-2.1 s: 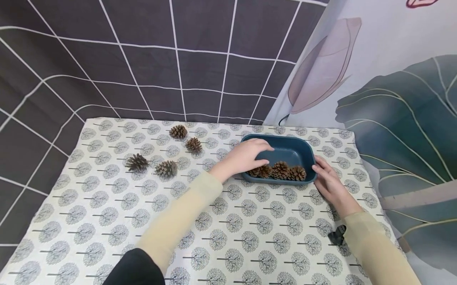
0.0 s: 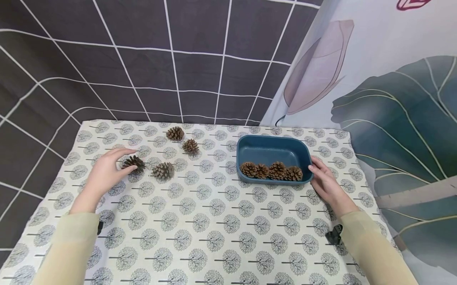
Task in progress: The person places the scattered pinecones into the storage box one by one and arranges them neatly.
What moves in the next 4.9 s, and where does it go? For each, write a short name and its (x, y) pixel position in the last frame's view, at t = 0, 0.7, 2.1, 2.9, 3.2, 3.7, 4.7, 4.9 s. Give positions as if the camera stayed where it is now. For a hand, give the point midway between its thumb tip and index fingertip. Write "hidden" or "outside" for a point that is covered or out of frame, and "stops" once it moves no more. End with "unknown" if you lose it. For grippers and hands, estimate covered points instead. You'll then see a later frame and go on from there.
dark brown pinecone: (134, 165) (133, 166) (134, 162) (161, 147) (178, 143) (207, 143) (245, 145) (246, 145)
left hand: (137, 159) (131, 165) (128, 162) (156, 147) (174, 143) (204, 140) (245, 141) (248, 142)

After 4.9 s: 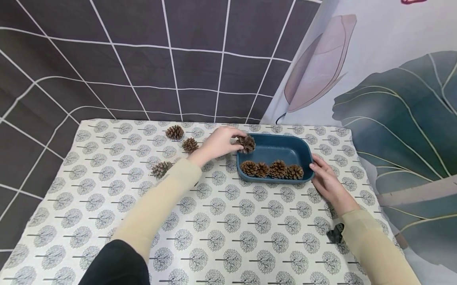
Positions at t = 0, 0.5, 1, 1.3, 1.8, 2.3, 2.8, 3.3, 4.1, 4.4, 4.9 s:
dark brown pinecone: (246, 144) (250, 150) stops
left hand: (249, 141) (254, 147) (255, 150) (254, 150) (254, 151) (255, 149) (248, 144) (221, 133) (180, 125) (174, 128) (172, 130)

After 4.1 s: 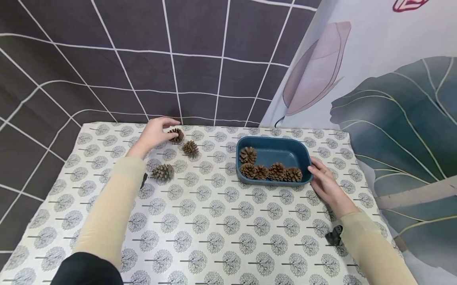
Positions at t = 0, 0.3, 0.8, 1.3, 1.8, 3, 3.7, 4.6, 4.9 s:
brown oval pinecone: (176, 135) (176, 135) (175, 136) (175, 135) (175, 133) (186, 129) (214, 128) (252, 139) (258, 143)
left hand: (180, 128) (174, 131) (172, 133) (174, 133) (174, 133) (185, 127) (215, 125) (255, 135) (263, 140)

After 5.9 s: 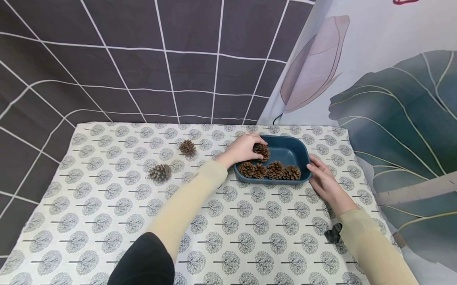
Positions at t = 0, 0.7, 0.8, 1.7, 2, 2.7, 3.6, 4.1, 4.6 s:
left hand: (269, 151) (269, 154) (269, 155) (268, 153) (265, 149) (245, 147) (200, 138) (191, 140) (191, 143)

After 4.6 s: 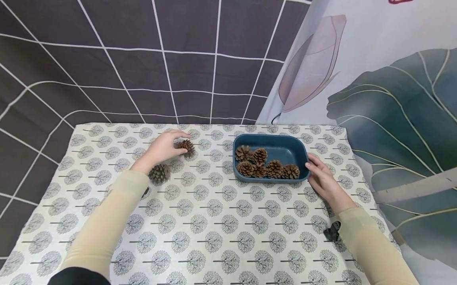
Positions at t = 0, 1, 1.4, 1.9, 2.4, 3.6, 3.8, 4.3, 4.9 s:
small brown pinecone: (186, 147) (186, 145) (185, 144) (187, 140) (199, 138) (241, 141) (247, 140) (263, 142) (277, 144)
left hand: (190, 143) (190, 144) (189, 143) (189, 139) (200, 137) (244, 139) (249, 139) (266, 140) (282, 143)

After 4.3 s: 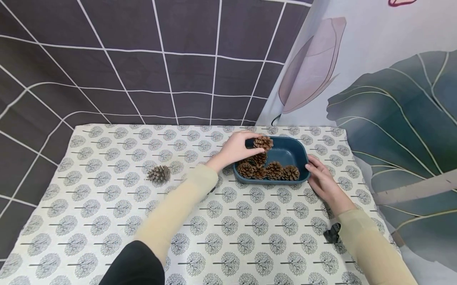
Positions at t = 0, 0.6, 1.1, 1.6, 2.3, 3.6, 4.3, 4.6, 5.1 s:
small brown pinecone: (263, 143) (277, 145) (278, 151) (276, 154) (273, 155) stops
left hand: (266, 142) (282, 145) (284, 150) (282, 154) (278, 155) (275, 149) (257, 141) (246, 140) (225, 145)

